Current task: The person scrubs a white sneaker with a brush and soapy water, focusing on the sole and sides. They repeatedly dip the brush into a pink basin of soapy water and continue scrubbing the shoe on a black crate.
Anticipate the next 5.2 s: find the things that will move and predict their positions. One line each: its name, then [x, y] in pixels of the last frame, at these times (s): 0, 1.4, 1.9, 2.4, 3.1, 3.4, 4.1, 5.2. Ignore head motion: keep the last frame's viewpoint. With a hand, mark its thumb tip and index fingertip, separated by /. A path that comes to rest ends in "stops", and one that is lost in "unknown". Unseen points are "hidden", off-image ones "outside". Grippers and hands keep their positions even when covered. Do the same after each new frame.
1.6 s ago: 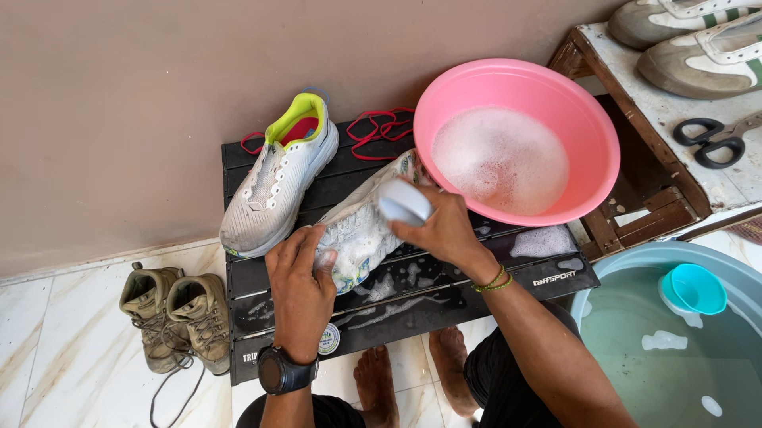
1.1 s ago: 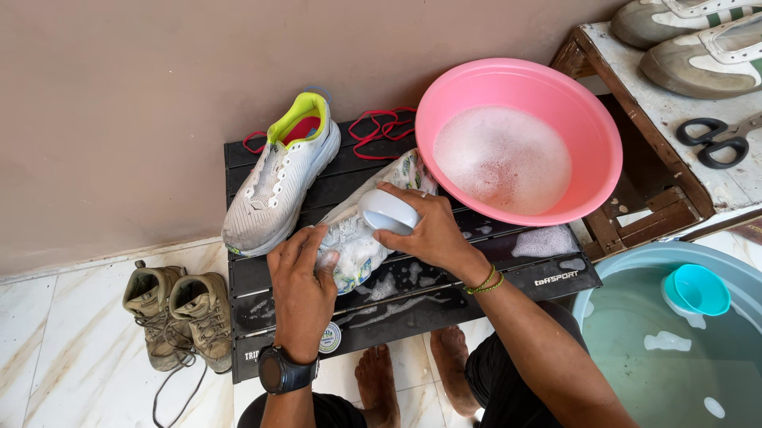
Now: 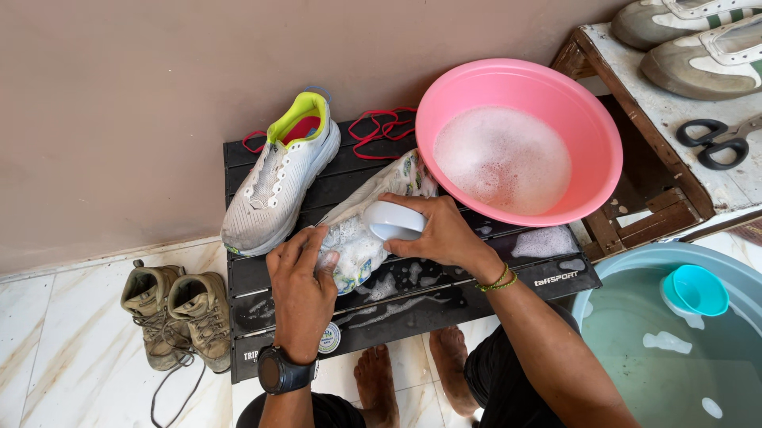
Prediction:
white scrub brush: [393, 221] [379, 227] [372, 225] [366, 231] [361, 241] [362, 231] [353, 245] [353, 249]
right hand: [389, 240]/[386, 197] [374, 248]/[372, 199] [365, 249]/[360, 197] [363, 254]/[352, 200] [362, 259]/[348, 208] [358, 258]/[346, 204] [354, 262]/[340, 210] [355, 265]/[340, 216]

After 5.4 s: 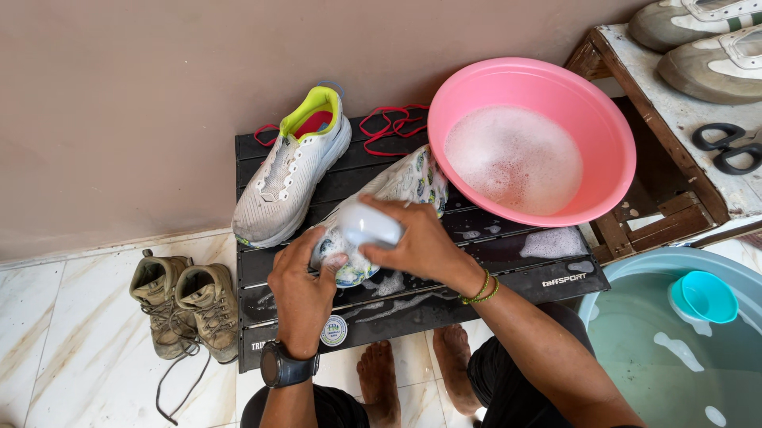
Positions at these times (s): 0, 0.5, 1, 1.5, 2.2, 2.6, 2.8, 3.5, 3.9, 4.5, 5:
white scrub brush: [370, 226] [373, 218] [375, 216] [395, 204] [387, 226] [406, 203] [412, 193] [381, 231] [366, 236] [365, 233] [387, 212]
left hand: [346, 256]/[322, 228] [343, 250]/[322, 226] [341, 248]/[324, 224] [325, 246]/[322, 223] [327, 246]/[325, 224] [316, 242]/[319, 219] [312, 240]/[315, 215] [330, 249]/[314, 216] [334, 252]/[322, 218] [334, 252]/[323, 219] [344, 261]/[316, 220]
right hand: [359, 248]/[356, 198] [363, 247]/[361, 200] [361, 243]/[364, 198] [387, 231]/[388, 185] [384, 240]/[382, 197] [396, 232]/[395, 187] [399, 224]/[404, 179] [374, 254]/[372, 208] [362, 260]/[354, 208] [364, 254]/[353, 202] [376, 236]/[378, 185]

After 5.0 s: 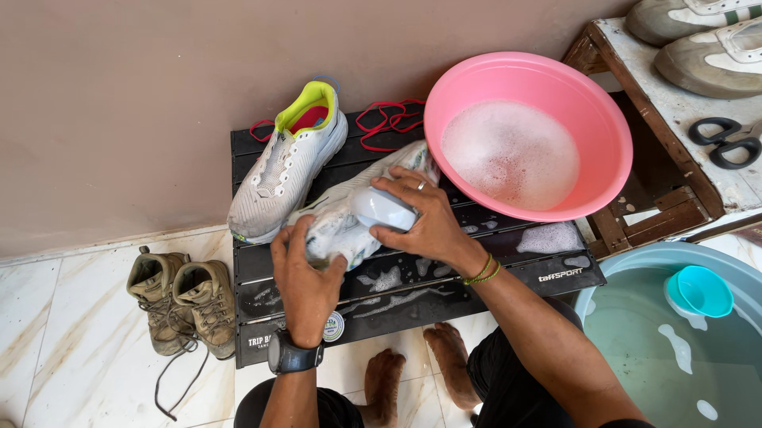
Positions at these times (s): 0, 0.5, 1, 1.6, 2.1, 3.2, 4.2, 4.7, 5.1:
white scrub brush: [382, 209] [408, 207] [405, 223] [442, 207] [403, 252] [412, 205] [431, 211] [428, 210] [423, 226]
soapy white sneaker: [361, 207] [374, 249] [389, 298] [378, 259] [394, 248] [378, 203] [381, 185] stops
left hand: [340, 259]/[311, 217] [329, 238]/[274, 212] [363, 249]/[327, 213] [360, 258]/[296, 235] [331, 245]/[298, 207] [356, 234]/[344, 234] [406, 249]/[374, 208] [411, 247]/[378, 208] [414, 249]/[380, 209]
right hand: [371, 233]/[372, 182] [398, 232]/[401, 179] [391, 242]/[401, 200] [417, 240]/[446, 167] [392, 268]/[388, 222] [400, 208]/[415, 179] [422, 243]/[424, 209] [417, 243]/[424, 215] [415, 248]/[422, 227]

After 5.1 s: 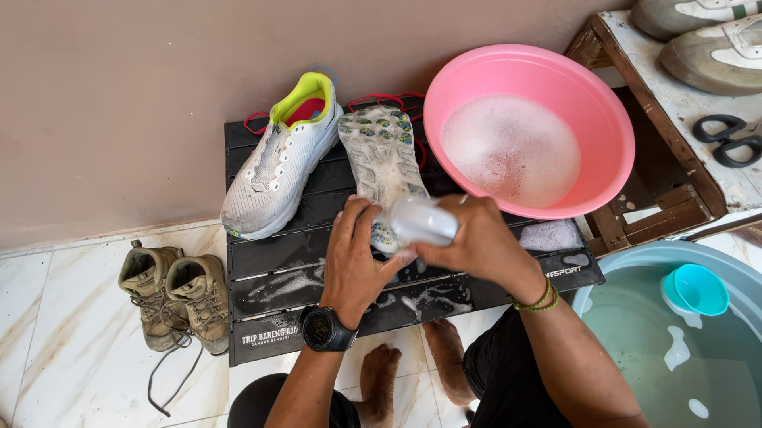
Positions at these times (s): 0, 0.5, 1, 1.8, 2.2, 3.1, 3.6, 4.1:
white scrub brush: [423, 222] [434, 211] [438, 235] [440, 231] [453, 213] [438, 244] [437, 213] [432, 205]
left hand: [414, 245]/[379, 204] [416, 244]/[380, 204] [415, 245]/[382, 205] [409, 250]/[393, 212] [409, 248]/[393, 213] [400, 247]/[390, 215] [412, 249]/[392, 217] [413, 247]/[382, 210]
right hand: [415, 245]/[422, 223] [423, 236]/[430, 203] [437, 257]/[433, 218] [442, 256]/[427, 203] [447, 251]/[435, 193] [438, 267]/[423, 210] [426, 251]/[429, 216] [422, 241]/[433, 216]

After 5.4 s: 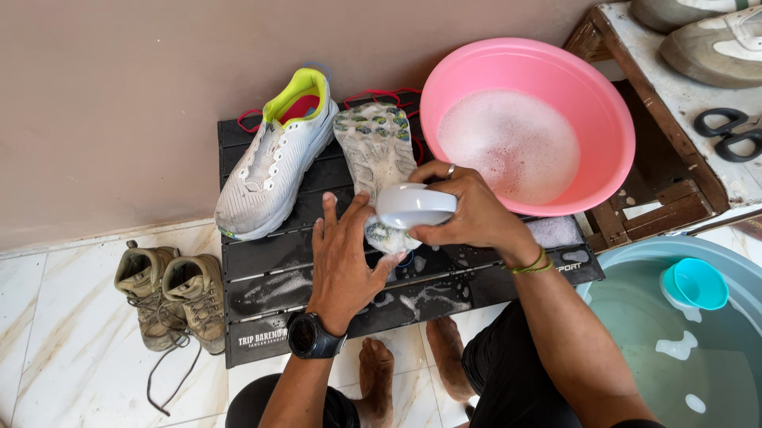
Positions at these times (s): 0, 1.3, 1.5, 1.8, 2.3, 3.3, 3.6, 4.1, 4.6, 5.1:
white scrub brush: [414, 206] [411, 216] [407, 213] [408, 225] [412, 230] [424, 236] [429, 229] [420, 219] [405, 218] [400, 255]
left hand: [401, 251]/[374, 207] [394, 252]/[374, 208] [395, 252]/[373, 209] [392, 253]/[374, 208] [385, 255]/[381, 211] [372, 260]/[377, 223] [380, 268]/[382, 222] [367, 258]/[364, 209] stops
right hand: [415, 241]/[411, 212] [417, 247]/[409, 225] [412, 248]/[405, 224] [413, 261]/[406, 239] [416, 266]/[401, 244] [424, 261]/[420, 235] [428, 261]/[422, 236] [414, 247]/[417, 218] [397, 245]/[408, 210] [402, 273]/[376, 211]

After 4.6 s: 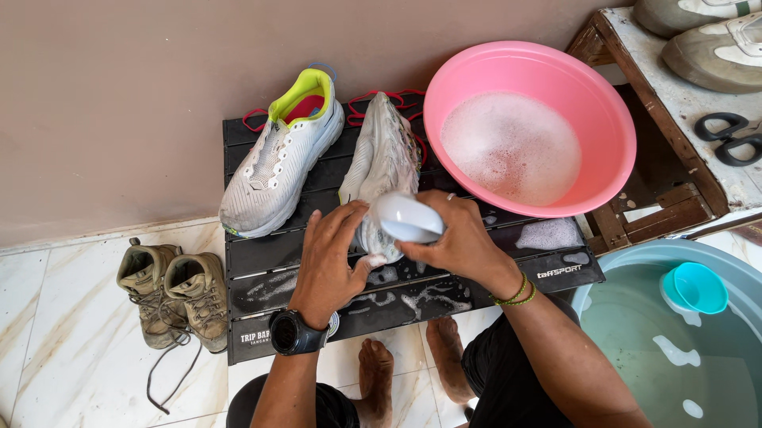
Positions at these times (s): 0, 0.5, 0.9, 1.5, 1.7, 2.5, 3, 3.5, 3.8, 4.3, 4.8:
white scrub brush: [407, 219] [402, 255] [400, 240] [400, 231] [402, 255] [401, 223] [390, 250] [395, 248] [403, 219] [401, 220] [401, 237]
right hand: [399, 245]/[410, 211] [404, 272]/[379, 211] [400, 267]/[380, 205] [403, 262]/[385, 200] [404, 275]/[375, 216] [395, 260]/[383, 201] [392, 272]/[376, 220] [397, 273]/[377, 211] [397, 256]/[388, 193] [400, 255]/[388, 190] [400, 264]/[383, 199]

